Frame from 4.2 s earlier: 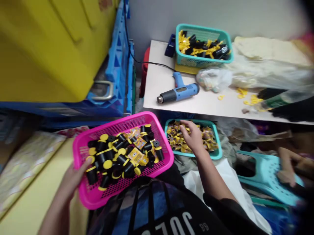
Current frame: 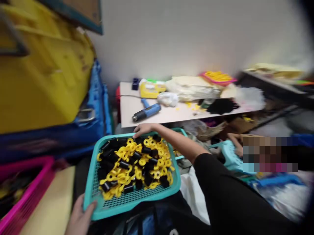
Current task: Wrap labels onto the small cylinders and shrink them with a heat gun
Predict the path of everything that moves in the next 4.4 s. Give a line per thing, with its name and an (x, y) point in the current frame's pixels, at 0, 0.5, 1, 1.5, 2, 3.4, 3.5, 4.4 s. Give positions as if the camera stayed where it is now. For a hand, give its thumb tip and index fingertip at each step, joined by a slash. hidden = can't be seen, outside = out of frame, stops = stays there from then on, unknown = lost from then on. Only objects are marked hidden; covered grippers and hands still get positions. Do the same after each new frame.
teal basket of black cylinders and yellow rings: (132, 170) (120, 176) (120, 176) (120, 176) (120, 176) (110, 171) (110, 169) (117, 176)
right hand: (133, 139)/(135, 138) (121, 176)/(118, 162) (116, 170)/(115, 162) (114, 195)/(114, 182) (97, 184)/(100, 178) (128, 150)/(132, 142) (125, 153)/(131, 144) (160, 159)/(162, 153)

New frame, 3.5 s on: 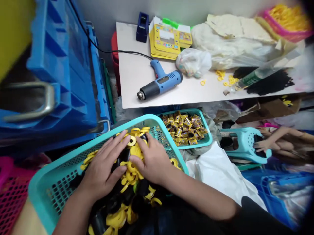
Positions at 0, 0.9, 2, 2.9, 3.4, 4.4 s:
teal basket of black cylinders and yellow rings: (110, 180) (120, 176) (135, 158) (187, 20) stops
right hand: (131, 157)/(138, 137) (179, 163)/(181, 150) (110, 133)/(104, 132) (92, 215)/(90, 177) (106, 190)/(104, 162) unknown

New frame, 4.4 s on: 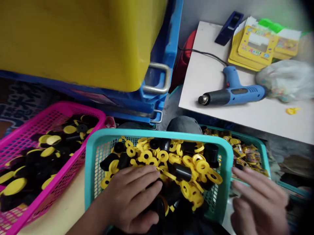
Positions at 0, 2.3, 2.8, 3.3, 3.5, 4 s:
teal basket of yellow labelled cylinders: (243, 155) (235, 153) (238, 165) (248, 186) (254, 204) outside
left hand: (153, 212)/(165, 187) (187, 160)/(188, 159) (180, 165)/(182, 162) (199, 170)/(200, 170) (217, 173)/(215, 171) (266, 188)/(252, 191)

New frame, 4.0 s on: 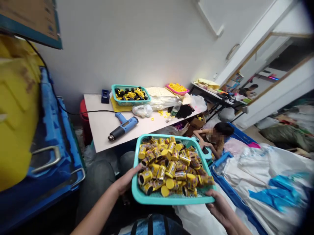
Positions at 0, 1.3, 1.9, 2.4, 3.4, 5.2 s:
teal basket of yellow labelled cylinders: (173, 170) (123, 179) (119, 178) (118, 182) (121, 182) (124, 172)
blue heat gun: (124, 127) (131, 114) (140, 121) (148, 125) (149, 125) hidden
left hand: (142, 162)/(150, 166) (89, 198)/(92, 189) (91, 191)/(94, 183) (80, 204)/(88, 195) (83, 201)/(86, 193) (80, 204)/(90, 188)
right hand: (202, 192)/(206, 191) (124, 107)/(127, 102) (131, 116)/(132, 94) (138, 124)/(153, 100) (139, 117)/(146, 98) unknown

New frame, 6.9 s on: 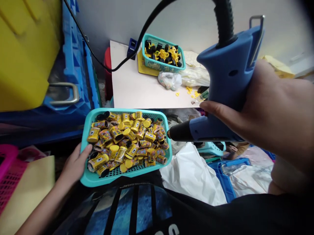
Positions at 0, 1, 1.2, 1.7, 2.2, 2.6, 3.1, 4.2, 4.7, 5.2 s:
blue heat gun: (221, 123) (187, 110) (188, 110) (195, 106) (207, 113) (205, 113) (199, 107) (191, 115) (203, 140) (216, 166)
right hand: (206, 106)/(234, 79) (168, 91)/(184, 70) (167, 92)/(184, 72) (174, 81)/(191, 65) (197, 94)/(213, 79) (198, 94)/(213, 78) (188, 90)/(202, 74) (174, 97)/(194, 77) unknown

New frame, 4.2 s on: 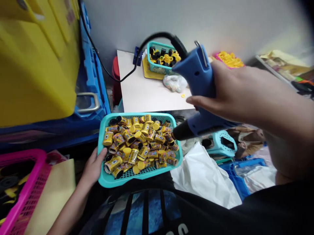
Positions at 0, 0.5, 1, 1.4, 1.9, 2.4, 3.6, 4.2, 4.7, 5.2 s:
blue heat gun: (204, 116) (218, 140) (233, 165) (222, 165) (205, 166) (226, 143) (221, 125) (216, 123) (204, 117) (191, 105)

